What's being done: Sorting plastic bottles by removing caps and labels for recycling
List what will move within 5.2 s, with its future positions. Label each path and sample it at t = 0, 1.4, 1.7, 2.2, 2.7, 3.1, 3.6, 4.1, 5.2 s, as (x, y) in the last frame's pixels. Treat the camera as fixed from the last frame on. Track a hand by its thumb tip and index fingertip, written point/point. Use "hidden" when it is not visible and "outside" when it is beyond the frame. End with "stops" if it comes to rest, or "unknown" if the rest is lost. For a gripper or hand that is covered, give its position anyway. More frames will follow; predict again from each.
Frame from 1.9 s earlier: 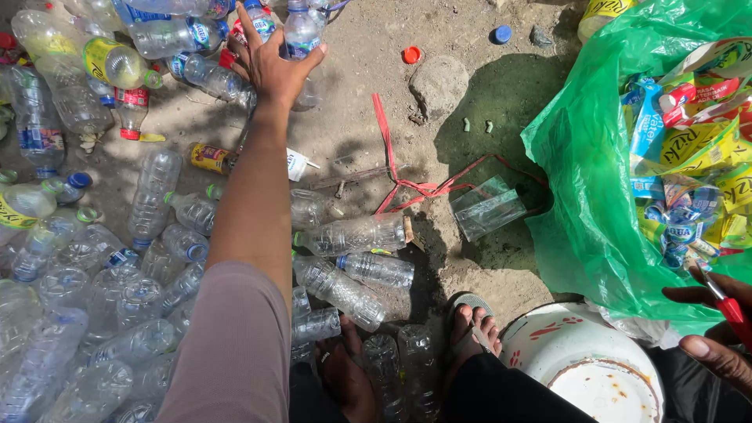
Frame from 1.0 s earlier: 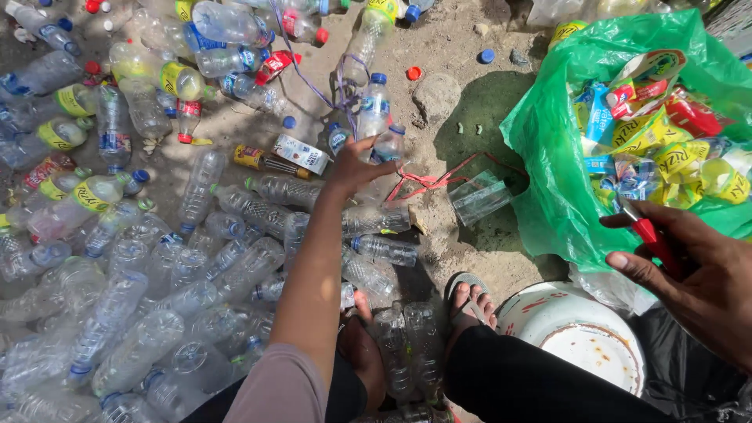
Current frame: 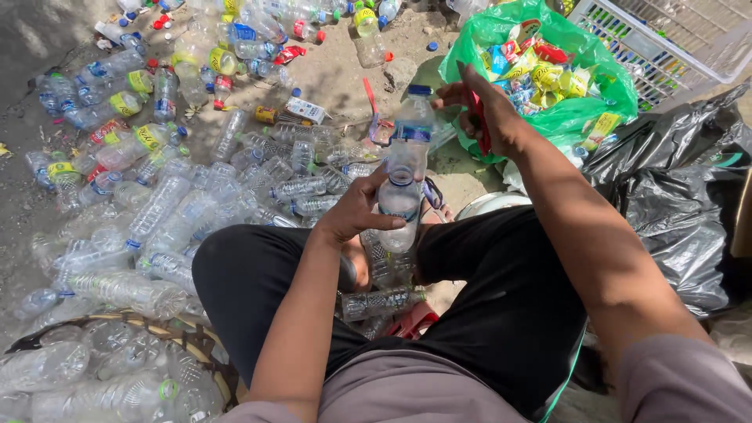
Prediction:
red utility knife: (477, 112) (431, 106) (402, 127) (430, 108) (422, 118) (421, 127) (420, 147) (416, 158) (368, 162)
uncapped clear water bottle: (398, 211) (333, 200) (335, 199) (354, 171) (369, 181) (367, 204) (371, 197) (382, 205) (340, 161)
small clear water bottle with blue cap: (411, 132) (359, 116) (356, 125) (347, 123) (332, 157) (340, 178) (345, 174) (367, 189) hidden
small clear Aqua bottle: hidden (391, 171) (384, 181) (398, 153) (410, 147) (409, 151) (418, 173) (416, 167) hidden
purple plastic string: (432, 194) (546, 162) stops
blue Aqua label: (398, 204) (329, 195) (332, 193) (351, 162) (367, 179) (367, 203) (371, 196) (381, 204) (331, 147)
blue Aqua label: hidden (399, 150) (386, 155) (401, 145) (411, 143) (409, 149) (418, 169) hidden hidden
blue bottle cap: hidden (401, 127) (383, 136) hidden hidden hidden hidden hidden hidden
left hand: (404, 227)/(408, 184) (315, 207)/(347, 154) (312, 207)/(347, 153) (352, 167)/(358, 144) (378, 186)/(354, 175) (380, 209)/(358, 195) (385, 202)/(365, 189) (393, 207)/(376, 197) (303, 147)/(330, 143)
right hand: (469, 63)/(441, 92) (413, 117)/(421, 134) (390, 133)/(406, 150) (405, 114)/(412, 114) (412, 131)/(423, 113) (417, 141)/(421, 119) (417, 158)/(422, 144) (425, 169)/(422, 153) (364, 169)/(367, 151)

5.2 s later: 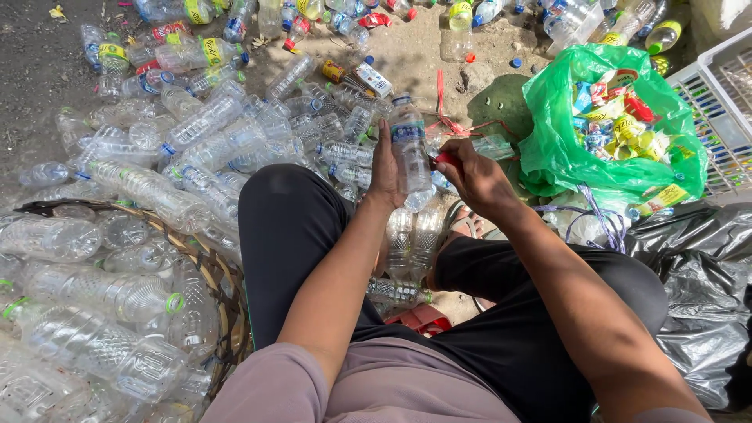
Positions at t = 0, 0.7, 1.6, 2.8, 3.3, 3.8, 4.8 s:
red utility knife: (443, 159) (453, 157) (459, 153) (500, 140) (467, 192) (461, 180) (510, 127)
uncapped clear water bottle: (410, 148) (420, 145) (425, 143) (436, 159) (437, 195) (432, 185) (465, 157)
blue Aqua label: (407, 132) (417, 133) (424, 133) (439, 146) (441, 175) (436, 165) (472, 140)
left hand: (380, 122)/(406, 127) (437, 166)/(425, 133) (444, 169)/(439, 134) (435, 179)/(449, 130) (441, 152)/(467, 82) (457, 180)/(464, 105) (474, 191)/(440, 97)
right hand: (438, 164)/(445, 148) (447, 163)/(452, 147) (449, 162)/(458, 141) (486, 150)/(493, 126) (465, 178)/(453, 179) (459, 164)/(452, 159) (512, 114)/(513, 117)

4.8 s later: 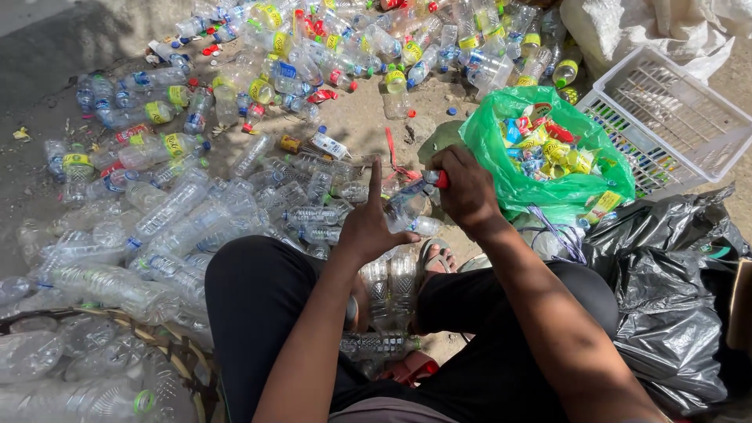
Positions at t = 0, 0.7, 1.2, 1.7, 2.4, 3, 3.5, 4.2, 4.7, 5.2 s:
red utility knife: (437, 179) (480, 167) (511, 156) (586, 163) (480, 187) (413, 202) (401, 200) (407, 150) (445, 124) (440, 138)
uncapped clear water bottle: (405, 209) (373, 192) (356, 190) (361, 200) (113, 157) hidden hidden hidden hidden hidden
small clear Aqua bottle: (425, 226) (425, 226) (425, 226) (425, 226) (425, 226) (425, 226) (386, 142) (405, 286) hidden hidden
blue Aqua label: (408, 194) (415, 173) (460, 139) (556, 118) hidden hidden hidden hidden hidden hidden
blue Aqua label: hidden (402, 219) (402, 219) (402, 219) (402, 219) (402, 219) (391, 199) (355, 152) (396, 146) (399, 173)
blue bottle cap: hidden hidden (387, 214) (387, 214) (387, 214) (387, 214) (382, 192) (348, 93) (425, 124) (423, 142)
left hand: (420, 238)/(374, 162) (374, 185)/(372, 173) (354, 178)/(357, 167) (346, 188)/(364, 179) (104, 159)/(62, 157) (151, 217)/(148, 229) (166, 201)/(166, 207) (392, 195)/(360, 131) (386, 178)/(380, 133) (399, 198)/(400, 169)
right hand: (436, 168)/(437, 170) (454, 162)/(450, 168) (502, 132)/(496, 140) (589, 149)/(593, 147) (562, 159)/(556, 145) (410, 222)/(411, 196) (397, 213)/(403, 195) (371, 163)/(374, 150) (420, 119)/(424, 126) (426, 143)/(423, 134)

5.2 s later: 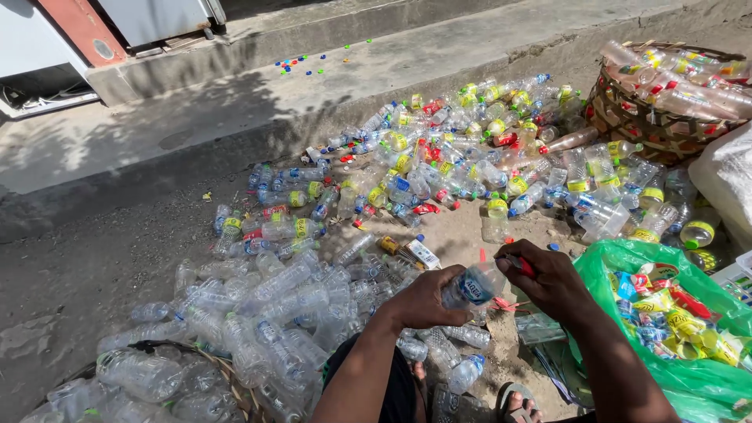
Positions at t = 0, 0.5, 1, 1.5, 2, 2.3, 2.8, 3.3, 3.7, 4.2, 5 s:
red utility knife: (521, 264) (518, 255) (513, 250) (514, 237) (486, 248) (482, 249) (467, 247) (465, 252) (465, 250) (459, 254) (466, 253)
small clear Aqua bottle: (472, 287) (467, 280) (458, 292) (446, 250) (445, 245) (431, 238) stops
blue Aqua label: (472, 288) (467, 279) (465, 282) (446, 236) (443, 230) (428, 221) (426, 219) (431, 226) stops
blue bottle cap: (503, 263) (496, 257) (490, 255) (494, 231) (469, 243) (457, 241) hidden hidden hidden hidden hidden
left hand: (468, 314)/(475, 285) (467, 309)/(467, 277) (468, 301)/(472, 281) (435, 242)/(447, 241) (430, 237)/(453, 234) (415, 228)/(444, 217) (396, 220)/(441, 227) (393, 219)/(452, 240) (398, 226)/(443, 228) (440, 256)/(445, 229) (448, 259)/(446, 232)
right hand: (504, 266)/(503, 256) (491, 256)/(493, 251) (493, 252)/(491, 249) (492, 240)/(490, 223) (464, 253)/(470, 236) (463, 253)/(469, 217) (467, 251)/(470, 239) (460, 258)/(468, 242) (462, 258)/(467, 243) (463, 262)/(466, 247) (463, 259)/(471, 243)

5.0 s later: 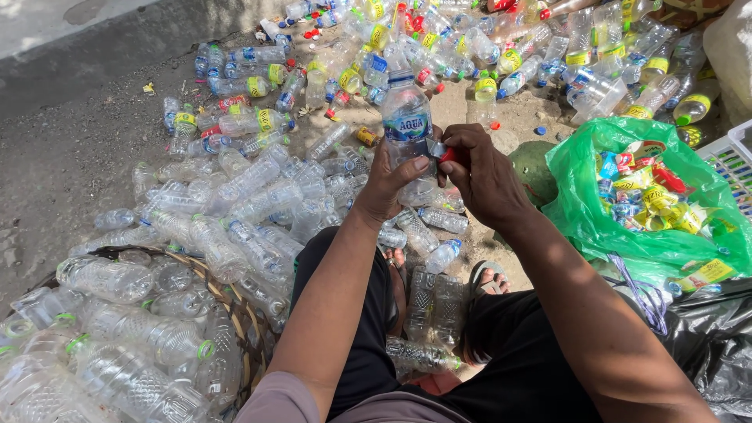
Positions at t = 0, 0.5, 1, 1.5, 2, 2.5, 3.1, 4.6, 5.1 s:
red utility knife: (447, 154) (450, 143) (453, 149) (463, 144) (487, 140) (457, 155) (462, 149) (509, 128) (502, 161)
small clear Aqua bottle: (409, 136) (411, 136) (410, 136) (413, 138) (417, 142) (417, 140) (421, 141) (433, 151) (441, 147)
blue Aqua label: (408, 126) (409, 123) (408, 123) (412, 125) (417, 129) (417, 127) (423, 129) (438, 137) (444, 133)
left hand: (425, 162)/(424, 129) (429, 158)/(423, 123) (420, 151)/(416, 117) (416, 157)/(430, 127) (418, 157)/(432, 133) (400, 133)/(417, 112) (431, 175)/(435, 135) (430, 170)/(445, 132) (440, 165)/(445, 122)
right hand: (443, 161)/(453, 142) (445, 153)/(455, 133) (448, 157)/(456, 140) (455, 154)/(466, 132) (460, 158)/(486, 123) (447, 163)/(461, 147) (448, 158)/(464, 143) (496, 133)/(515, 123) (461, 150)/(467, 142)

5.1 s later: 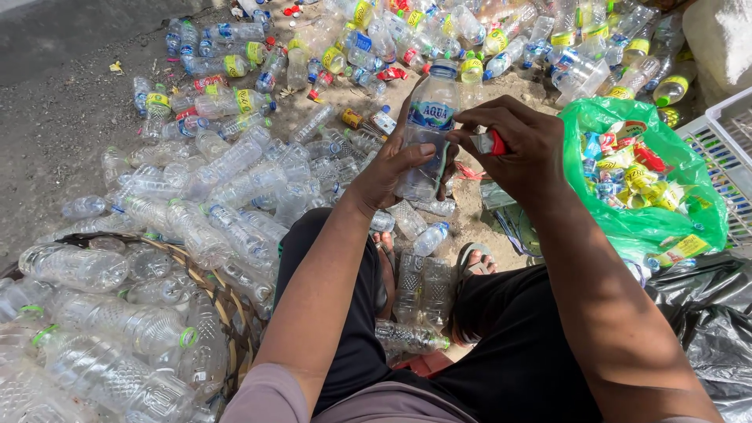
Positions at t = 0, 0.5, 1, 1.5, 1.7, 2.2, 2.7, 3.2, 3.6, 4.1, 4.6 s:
red utility knife: (492, 142) (471, 146) (534, 110) (496, 141) (483, 142) (481, 133) (497, 112) (493, 138) (525, 103) (628, 75) (605, 78)
small clear Aqua bottle: (429, 129) (436, 133) (441, 132) (437, 131) (437, 131) (446, 128) (450, 160) (453, 151) (470, 154) (416, 103) (394, 95)
blue Aqua label: (431, 114) (437, 113) (443, 118) (441, 112) (440, 111) (449, 114) (458, 123) (457, 134) (491, 116) (577, 61) (567, 75)
left hand: (429, 148)/(433, 103) (438, 142)/(431, 103) (443, 154)/(427, 86) (444, 150)/(421, 84) (446, 148)/(415, 84) (454, 152)/(416, 83) (466, 175)/(423, 89) (459, 176)/(420, 91) (444, 183)/(452, 95) (433, 125)/(408, 83) (393, 110)/(420, 94)
right hand: (451, 131)/(457, 122) (455, 120)/(463, 121) (493, 109)/(500, 97) (463, 136)/(461, 125) (465, 136)/(463, 124) (470, 123)/(479, 112) (489, 109)/(501, 94) (484, 138)/(470, 127) (513, 111)/(527, 99) (589, 68)/(594, 64) (568, 81)/(572, 86)

